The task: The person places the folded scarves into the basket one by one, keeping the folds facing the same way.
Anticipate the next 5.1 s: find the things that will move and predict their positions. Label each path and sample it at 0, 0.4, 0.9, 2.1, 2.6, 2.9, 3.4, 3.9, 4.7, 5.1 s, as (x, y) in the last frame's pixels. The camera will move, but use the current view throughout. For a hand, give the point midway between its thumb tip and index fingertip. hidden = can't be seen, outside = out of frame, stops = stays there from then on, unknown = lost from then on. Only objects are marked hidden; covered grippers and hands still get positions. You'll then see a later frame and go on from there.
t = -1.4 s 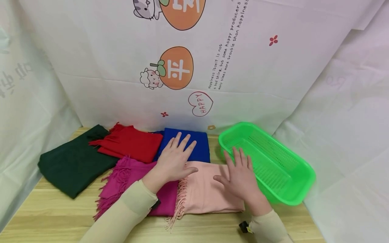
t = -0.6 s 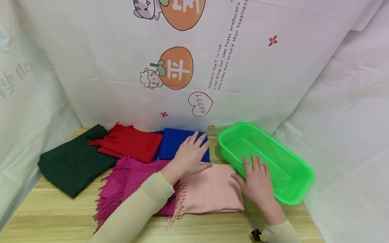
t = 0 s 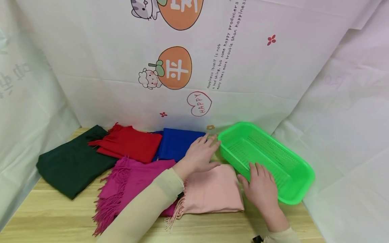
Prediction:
green plastic basket: (266, 163) (266, 163) (266, 163) (264, 163) (261, 162) (260, 161) (258, 159) (257, 158) (256, 155) (255, 154)
left hand: (225, 152) (231, 154) (235, 157) (235, 158) (233, 160) (234, 161) (234, 163) (234, 163) (236, 166) (236, 167)
right hand: (249, 170) (250, 170) (251, 171) (253, 172) (255, 176) (256, 177) (257, 176) (258, 174) stops

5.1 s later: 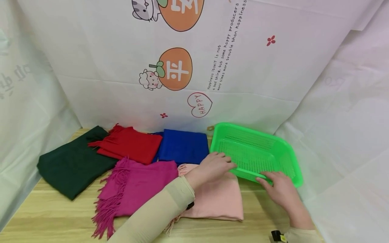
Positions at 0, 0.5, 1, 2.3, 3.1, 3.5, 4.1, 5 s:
left hand: (236, 168) (237, 169) (237, 170) (240, 174) (244, 175) (242, 173) (232, 168) (208, 162)
right hand: (262, 176) (263, 175) (264, 175) (266, 174) (269, 172) (267, 171) (256, 170) (238, 171)

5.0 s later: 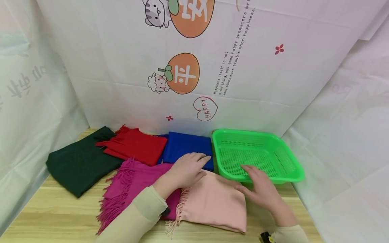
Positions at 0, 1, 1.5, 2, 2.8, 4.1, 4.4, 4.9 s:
left hand: (212, 165) (175, 161) (158, 166) (147, 169) (136, 174) (132, 184) (134, 183) (132, 181)
right hand: (242, 176) (221, 173) (206, 173) (192, 173) (179, 178) (179, 187) (177, 184) (176, 181)

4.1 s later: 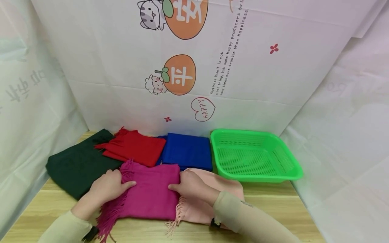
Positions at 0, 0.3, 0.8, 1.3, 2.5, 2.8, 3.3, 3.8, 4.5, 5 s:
left hand: (131, 185) (133, 184) (131, 182) (130, 180) (131, 179) (133, 179) stops
right hand: (177, 187) (176, 185) (175, 182) (171, 180) (171, 179) (169, 180) stops

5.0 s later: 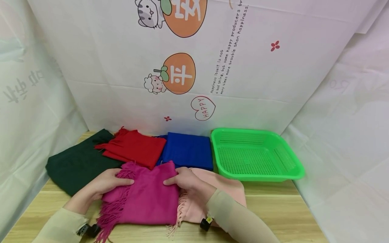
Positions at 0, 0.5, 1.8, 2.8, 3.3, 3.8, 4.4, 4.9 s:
magenta fringed scarf: (143, 193) (145, 191) (168, 172) (196, 163) (208, 161) (216, 159) (225, 157) (232, 155)
left hand: (137, 179) (137, 175) (155, 155) (181, 149) (193, 147) (201, 145) (210, 141) (217, 141)
right hand: (168, 182) (170, 178) (191, 158) (216, 150) (226, 148) (233, 146) (241, 144) (248, 143)

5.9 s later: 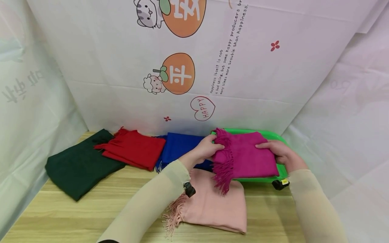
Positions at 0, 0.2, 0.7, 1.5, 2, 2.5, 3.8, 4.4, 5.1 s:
magenta fringed scarf: (244, 156) (245, 156) (249, 156) (252, 156) (253, 157) (254, 157) (251, 159) stops
left hand: (227, 142) (228, 143) (230, 145) (233, 146) (235, 147) (238, 148) (238, 154) (238, 157) (230, 147)
right hand: (259, 145) (259, 145) (262, 146) (266, 146) (268, 146) (273, 148) (272, 151) (271, 149) (266, 144)

